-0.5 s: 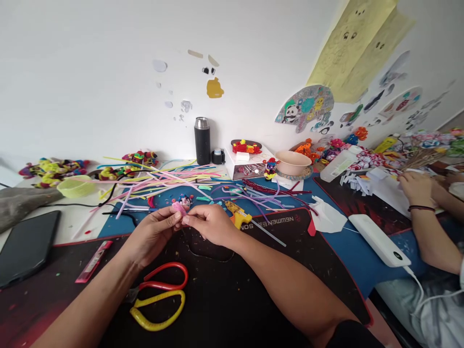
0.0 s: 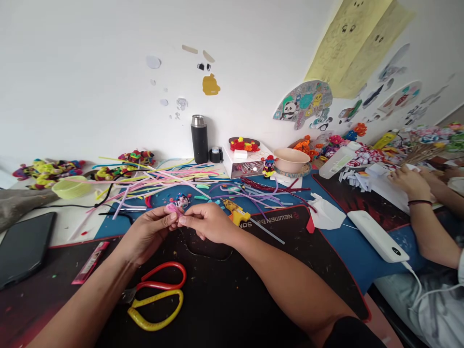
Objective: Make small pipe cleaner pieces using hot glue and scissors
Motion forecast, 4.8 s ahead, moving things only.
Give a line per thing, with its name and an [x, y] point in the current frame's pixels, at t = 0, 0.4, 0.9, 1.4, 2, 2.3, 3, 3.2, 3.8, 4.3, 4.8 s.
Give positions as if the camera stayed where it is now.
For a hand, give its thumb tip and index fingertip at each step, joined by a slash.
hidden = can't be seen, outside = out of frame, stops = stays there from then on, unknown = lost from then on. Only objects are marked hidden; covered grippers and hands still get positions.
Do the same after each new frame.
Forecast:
small pink pipe cleaner piece: [173, 209] [172, 209] [167, 205] [185, 215] [235, 233] [244, 239] [178, 198] [162, 187] [167, 196] stops
yellow hot glue gun: [236, 212] [236, 212] [236, 212] [236, 217] [238, 213] [246, 214] [227, 205] [212, 194] [199, 190] stops
left hand: [179, 214]/[178, 213] [178, 214]/[177, 213] [172, 210]/[170, 208] [192, 219]/[188, 216] [245, 239]/[238, 236] [255, 246]/[247, 253] unknown
right hand: [172, 221]/[180, 228] [172, 222]/[179, 228] [181, 203]/[185, 216] [248, 217]/[243, 231] [243, 215]/[233, 232] [245, 211]/[242, 238] [221, 211]/[213, 217] [206, 199]/[197, 206] [193, 194]/[186, 207] [197, 188]/[191, 206] [194, 191]/[193, 210]

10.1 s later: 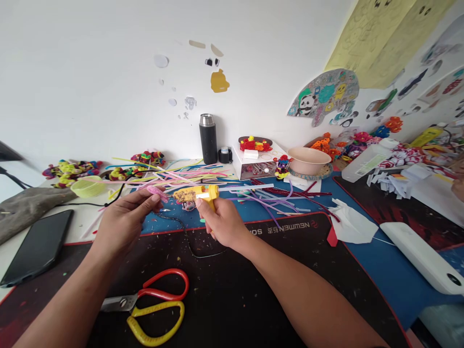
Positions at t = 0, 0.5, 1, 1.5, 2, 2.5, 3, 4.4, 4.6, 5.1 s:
small pink pipe cleaner piece: [157, 191] [156, 192] [142, 189] [128, 186] [146, 191] [156, 194] [171, 202] [176, 201] stops
yellow hot glue gun: [203, 195] [202, 197] [198, 201] [208, 217] [223, 245] [223, 253] stops
right hand: [195, 198]/[204, 220] [193, 200]/[203, 222] [190, 205]/[194, 223] [206, 208]/[200, 227] [225, 233]/[212, 257] [222, 261]/[238, 282] [221, 220]/[221, 219] [188, 205]/[192, 205] stops

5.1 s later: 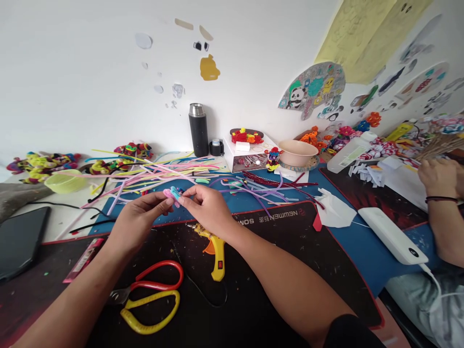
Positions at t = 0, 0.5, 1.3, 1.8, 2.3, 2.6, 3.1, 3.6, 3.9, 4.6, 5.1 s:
small pink pipe cleaner piece: [170, 195] [170, 195] [171, 198] [167, 196] [168, 199] [175, 213] [179, 208] [181, 200] [182, 206] [178, 199] [177, 207]
short teal pipe cleaner piece: [175, 193] [175, 195] [176, 197] [172, 196] [174, 199] [178, 214] [183, 208] [183, 204] [183, 208] [175, 198] [177, 204]
left hand: [176, 199]/[173, 204] [176, 201]/[173, 205] [180, 204]/[176, 202] [174, 202]/[171, 202] [172, 202]/[170, 202] [178, 210]/[178, 209] [180, 212]/[183, 200] [185, 212]/[180, 205] [186, 214]/[182, 210] [180, 208]/[172, 207] [184, 210]/[176, 212]
right hand: [177, 198]/[182, 199] [177, 200]/[181, 202] [176, 203]/[180, 204] [175, 200]/[178, 202] [175, 196]/[179, 197] [170, 200]/[168, 201] [174, 195]/[185, 195] [175, 193]/[187, 196] [173, 196]/[186, 198] [176, 187]/[182, 202] [174, 194]/[184, 200]

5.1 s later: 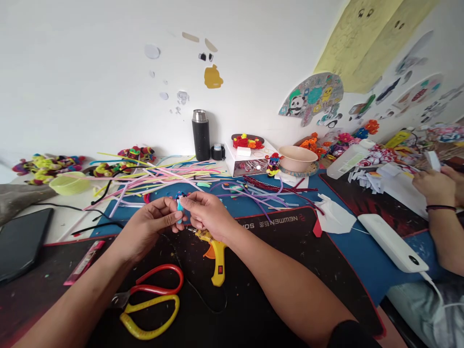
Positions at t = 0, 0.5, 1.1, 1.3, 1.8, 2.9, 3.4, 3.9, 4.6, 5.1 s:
left hand: [187, 214]/[178, 216] [187, 214]/[176, 211] [190, 213]/[175, 211] [190, 213]/[176, 210] [187, 214]/[173, 210] [189, 221]/[175, 215] [190, 216]/[175, 214] [188, 214]/[180, 205] [193, 219]/[183, 202] [189, 213]/[180, 204]

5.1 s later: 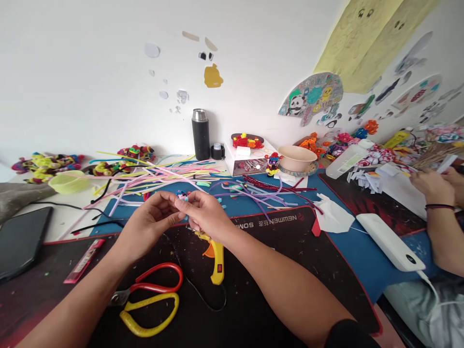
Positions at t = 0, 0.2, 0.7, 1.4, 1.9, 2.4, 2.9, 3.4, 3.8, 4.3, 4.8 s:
small pink pipe cleaner piece: [181, 204] [177, 201] [167, 194] [171, 195] [168, 197] [169, 199] [168, 202] [171, 198] [167, 201] stops
short teal pipe cleaner piece: [181, 202] [176, 198] [164, 196] [167, 197] [164, 199] [167, 204] [165, 206] [167, 201] [167, 206] [164, 204] hidden
left hand: [188, 213]/[179, 204] [182, 207]/[175, 197] [169, 199]/[165, 196] [171, 204]/[170, 195] [166, 198]/[169, 192] [161, 195]/[167, 192] [163, 196]/[166, 194] [164, 196]/[170, 191] [167, 199]/[170, 194] [161, 195]/[171, 190] [165, 200]/[167, 196]
right hand: [174, 200]/[184, 204] [170, 201]/[179, 203] [173, 198]/[180, 203] [169, 208]/[174, 212] [166, 209]/[172, 212] [167, 211]/[172, 216] [163, 214]/[168, 216] [169, 210]/[174, 217] [165, 215]/[171, 216] [168, 209]/[167, 213] [165, 209]/[170, 215]

